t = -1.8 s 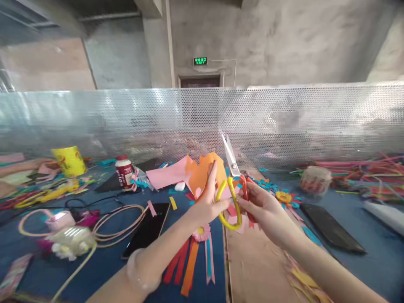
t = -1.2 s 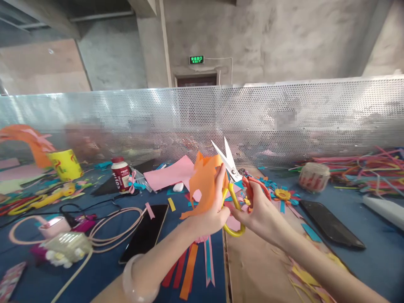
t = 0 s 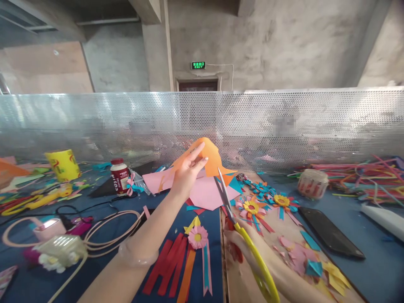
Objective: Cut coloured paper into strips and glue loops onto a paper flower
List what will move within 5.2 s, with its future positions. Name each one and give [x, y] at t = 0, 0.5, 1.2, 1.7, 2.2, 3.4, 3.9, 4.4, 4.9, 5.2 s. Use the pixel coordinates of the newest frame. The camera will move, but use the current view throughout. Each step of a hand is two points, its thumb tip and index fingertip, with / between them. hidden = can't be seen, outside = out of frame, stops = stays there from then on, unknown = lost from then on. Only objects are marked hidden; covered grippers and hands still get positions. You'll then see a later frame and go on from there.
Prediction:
scissors with red and yellow handles: [235, 223] [238, 218] stops
orange paper sheet with cut-outs: [208, 157] [222, 162] [227, 165] [228, 165] [228, 166] [228, 166] [228, 166] [227, 167] [227, 165] [229, 169]
left hand: [207, 160]/[203, 144] [224, 166]/[219, 147] [228, 171]/[223, 151] [229, 173]/[224, 152] [230, 173]/[225, 152] [229, 174]/[225, 153] [229, 174]/[225, 154] [229, 175]/[225, 154] [228, 174]/[224, 154] [231, 178]/[229, 157]
right hand: [227, 233]/[232, 241] [229, 226]/[230, 232] [234, 226]/[238, 234] [234, 226]/[237, 234] [234, 227]/[236, 233] [234, 223]/[234, 230] [233, 222]/[237, 233] [233, 222]/[237, 232] [229, 219]/[230, 226] [227, 219]/[230, 228]

